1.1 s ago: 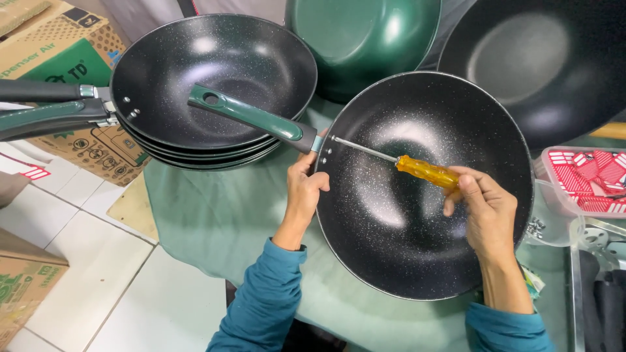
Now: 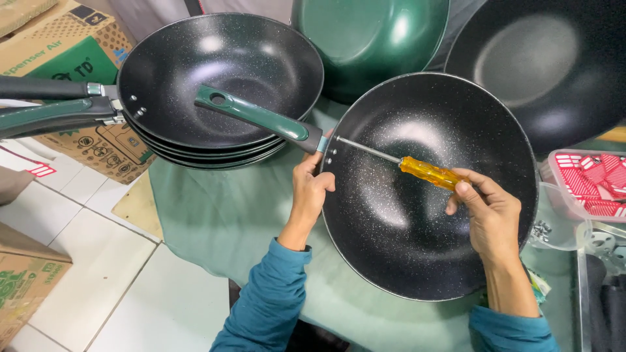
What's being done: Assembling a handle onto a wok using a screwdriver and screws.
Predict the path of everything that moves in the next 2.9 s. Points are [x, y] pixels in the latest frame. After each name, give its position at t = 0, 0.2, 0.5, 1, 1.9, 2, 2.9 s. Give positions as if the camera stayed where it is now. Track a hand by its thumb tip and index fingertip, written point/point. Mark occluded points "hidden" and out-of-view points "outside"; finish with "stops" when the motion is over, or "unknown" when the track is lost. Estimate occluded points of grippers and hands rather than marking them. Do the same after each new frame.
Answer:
black speckled wok with green handle: [428, 186] [428, 186] [428, 187] [425, 188] [424, 184] [424, 186] [392, 230]
yellow-handled screwdriver: [410, 165] [409, 165] [407, 166] [394, 182] [572, 351] [573, 343] outside
left hand: [331, 185]/[334, 135] [332, 186]/[336, 135] [332, 186]/[336, 134] [330, 187]/[333, 141] [336, 185]/[339, 136] [337, 186]/[340, 137] [319, 165]/[338, 148]
right hand: [459, 184]/[455, 172] [457, 185]/[452, 173] [455, 188]/[448, 171] [424, 206]/[417, 192] outside outside [496, 265]/[503, 237]

